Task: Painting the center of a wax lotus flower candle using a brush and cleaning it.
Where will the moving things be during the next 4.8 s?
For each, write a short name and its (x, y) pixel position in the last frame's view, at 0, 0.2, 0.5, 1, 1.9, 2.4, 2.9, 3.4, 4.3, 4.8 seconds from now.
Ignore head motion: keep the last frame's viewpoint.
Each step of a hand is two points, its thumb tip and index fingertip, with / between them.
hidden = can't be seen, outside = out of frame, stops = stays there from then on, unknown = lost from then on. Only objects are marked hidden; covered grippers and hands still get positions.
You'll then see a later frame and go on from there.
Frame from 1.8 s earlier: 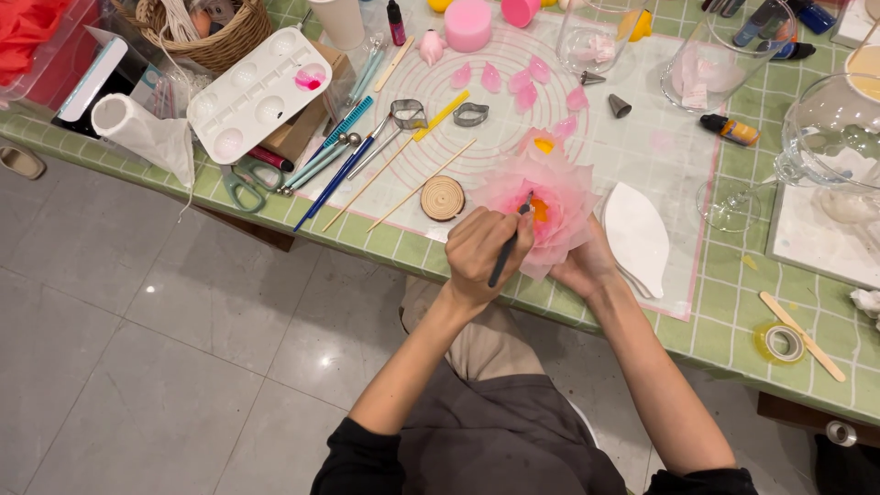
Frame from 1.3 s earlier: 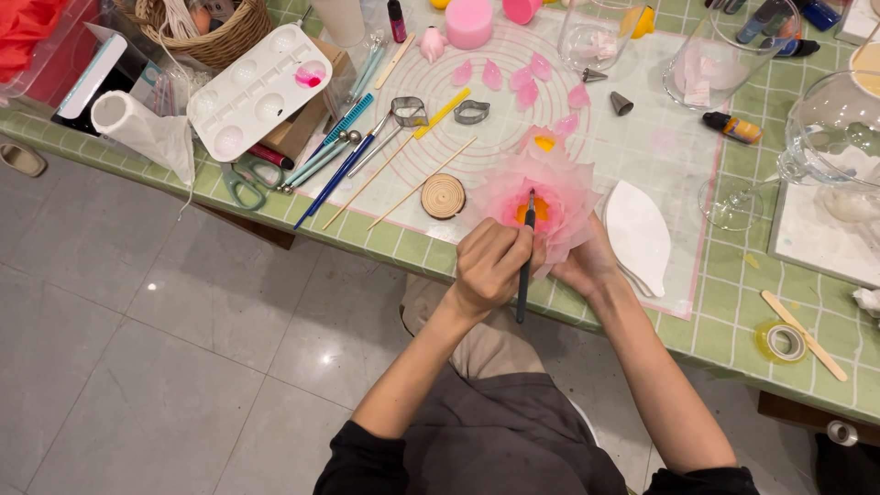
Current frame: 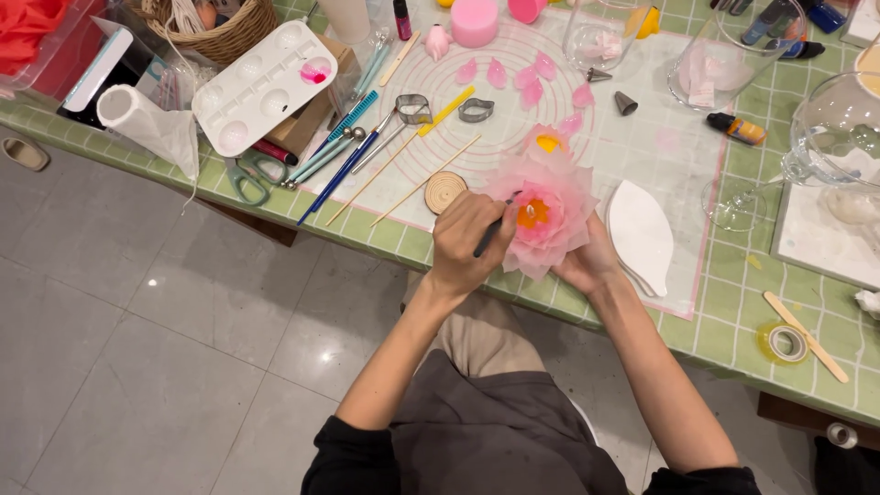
large pink wax lotus candle: (536, 212) (538, 211) (538, 211) (537, 214) (544, 213) (557, 215) (560, 214) (560, 213) stops
black paintbrush: (495, 227) (486, 240) (487, 244) (491, 233) (490, 246) (511, 249) (494, 227) (492, 224) (503, 220) (510, 225)
left hand: (512, 207)/(503, 212) (504, 213)/(496, 219) (504, 217)/(496, 222) (505, 209)/(499, 217) (510, 224)/(501, 226) (536, 234)/(527, 229) (513, 212)/(509, 214) (510, 210)/(506, 216) (523, 203)/(519, 209) (535, 205)/(526, 205)
right hand: (576, 192)/(537, 186) (580, 190)/(535, 183) (580, 190)/(536, 183) (577, 193)/(534, 184) (590, 185)/(543, 177) (599, 194)/(564, 180) stops

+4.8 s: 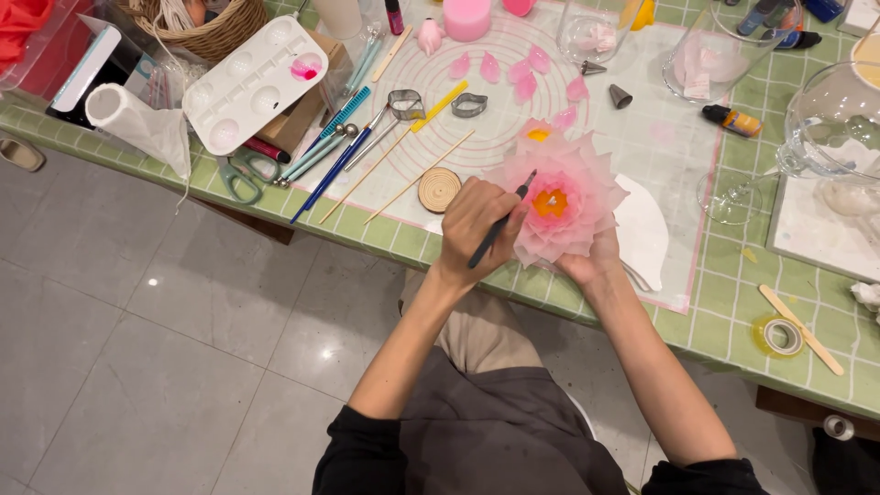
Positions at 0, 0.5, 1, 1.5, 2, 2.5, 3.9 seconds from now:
black paintbrush: (500, 221) (511, 233) (509, 224) (506, 211) (502, 197) (507, 193) (497, 143)
left hand: (525, 202)/(516, 202) (533, 219)/(523, 215) (536, 209)/(525, 206) (532, 197)/(521, 202) (528, 187)/(518, 189) (535, 187)/(525, 187) (515, 137)/(515, 142)

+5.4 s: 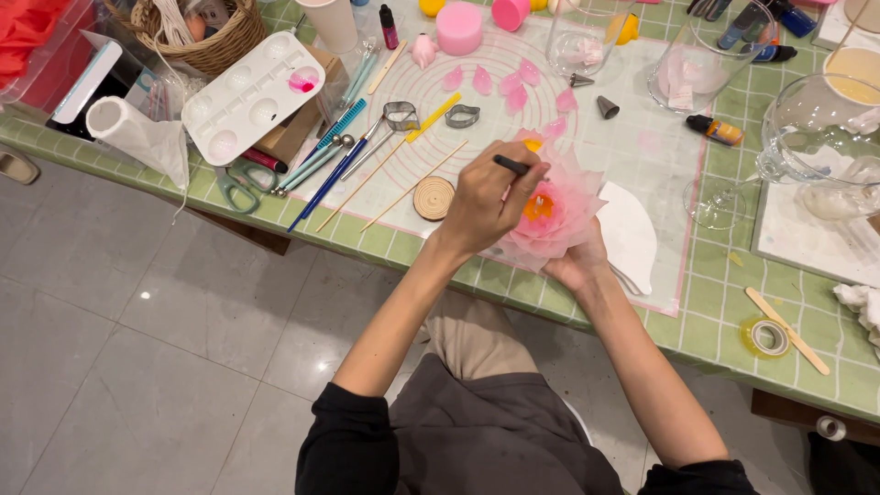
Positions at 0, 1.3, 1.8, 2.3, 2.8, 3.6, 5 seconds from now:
large pink wax lotus candle: (543, 206) (550, 205) (556, 203) (555, 205) (556, 204) (554, 203) (574, 182)
black paintbrush: (520, 168) (492, 235) (467, 186) (524, 169) (524, 173) (530, 173) (436, 169)
left hand: (544, 168)/(533, 166) (511, 228)/(504, 224) (479, 197)/(465, 197) (526, 186)/(532, 160) (523, 188)/(532, 166) (527, 189)/(540, 170) (473, 181)/(461, 176)
right hand: (568, 187)/(532, 180) (585, 187)/(552, 178) (596, 184)/(551, 169) (592, 189)/(557, 173) (592, 186)/(559, 172) (591, 186)/(554, 172) (598, 181)/(547, 165)

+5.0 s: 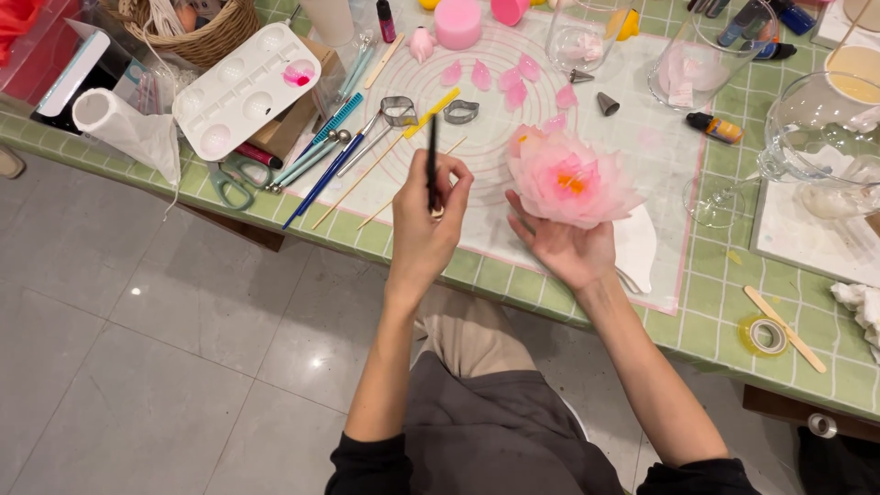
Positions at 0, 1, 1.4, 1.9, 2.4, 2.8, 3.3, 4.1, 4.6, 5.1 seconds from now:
large pink wax lotus candle: (572, 180) (553, 196) (551, 199) (559, 187) (558, 188) (556, 188) (559, 191) (558, 192) (570, 207) (560, 215)
black paintbrush: (433, 168) (516, 167) (512, 169) (526, 203) (528, 205) (527, 201) (513, 193) (516, 187) (398, 247) (496, 198)
left hand: (472, 181)/(459, 175) (524, 195)/(521, 161) (521, 192)/(511, 169) (527, 214)/(534, 183) (531, 215)/(534, 182) (530, 212)/(531, 193) (522, 205)/(516, 194) (521, 198)/(525, 179) (422, 243)/(441, 229) (521, 191)/(515, 197)
right hand: (596, 180)/(545, 163) (579, 202)/(538, 182) (582, 204)/(543, 182) (591, 195)/(550, 175) (586, 198)/(551, 178) (586, 199)/(549, 179) (589, 198)/(545, 176) (591, 194)/(547, 170) (601, 188)/(557, 177) (588, 195)/(550, 183)

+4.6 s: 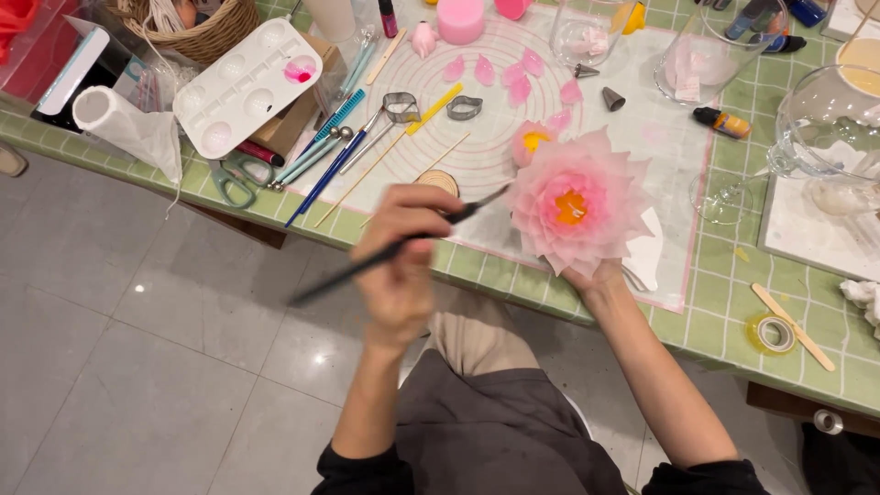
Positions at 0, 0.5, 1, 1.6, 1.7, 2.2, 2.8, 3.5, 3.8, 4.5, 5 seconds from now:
large pink wax lotus candle: (575, 203) (564, 212) (553, 216) (553, 214) (553, 211) (549, 201) (545, 199) (547, 198) (543, 199) (538, 206) (536, 207)
black paintbrush: (401, 245) (501, 195) (494, 189) (498, 188) (507, 195) (517, 244) (522, 255) (516, 245) (507, 238) (503, 223) (482, 234)
left hand: (426, 240)/(445, 227) (526, 188)/(520, 194) (529, 184)/(521, 191) (530, 180)/(519, 188) (537, 189)/(524, 193) (538, 245)/(523, 231) (544, 254)/(529, 242) (540, 242)/(529, 227) (532, 230)/(520, 222) (524, 214)/(513, 212) (509, 219)/(497, 219)
right hand: (607, 185)/(562, 173) (593, 192)/(555, 179) (589, 195)/(546, 183) (588, 197)/(549, 181) (587, 195)/(548, 181) (585, 195)/(542, 188) (580, 194)/(540, 190) (581, 193)/(542, 189) (573, 194)/(538, 184) (565, 194)/(535, 181) (574, 192)/(536, 180)

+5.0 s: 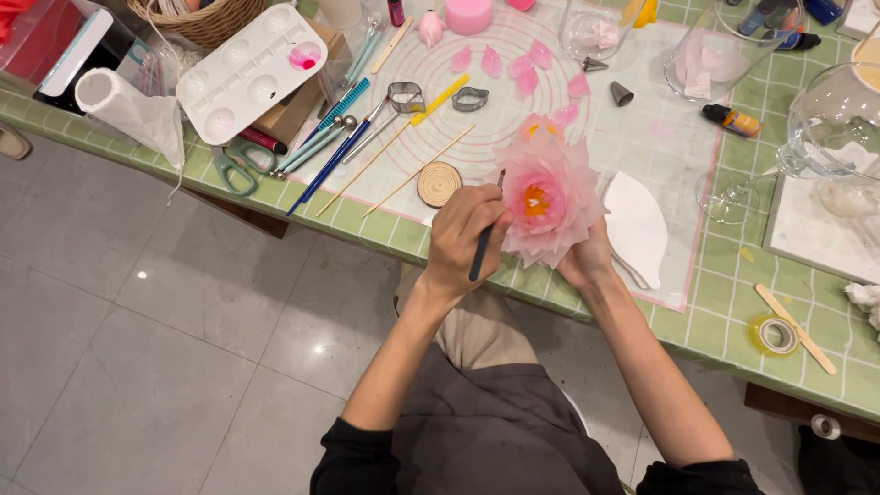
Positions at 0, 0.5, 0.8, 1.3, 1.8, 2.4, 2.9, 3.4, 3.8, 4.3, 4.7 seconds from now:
large pink wax lotus candle: (542, 201) (550, 203) (551, 206) (550, 205) (550, 204) (562, 211) (568, 211) (572, 209) (568, 205) (564, 205) (551, 179)
black paintbrush: (487, 227) (460, 217) (457, 220) (478, 245) (487, 241) (470, 208) (490, 204) (490, 232) (562, 244) (562, 211) (422, 160)
left hand: (514, 212)/(502, 212) (475, 206)/(480, 212) (469, 210)/(476, 216) (503, 235)/(496, 231) (511, 228)/(502, 228) (487, 200)/(488, 205) (512, 200)/(511, 203) (512, 226)/(516, 226) (602, 233)/(579, 235) (596, 211)/(574, 212) (439, 158)/(432, 151)
right hand: (580, 187)/(542, 173) (588, 193)/(551, 175) (582, 197)/(551, 177) (586, 196)/(552, 177) (580, 195)/(550, 180) (595, 183)/(549, 178) (579, 185)/(557, 174) (586, 183)/(563, 173) (575, 189)/(550, 175) (585, 187)/(562, 187) (577, 129)/(510, 136)

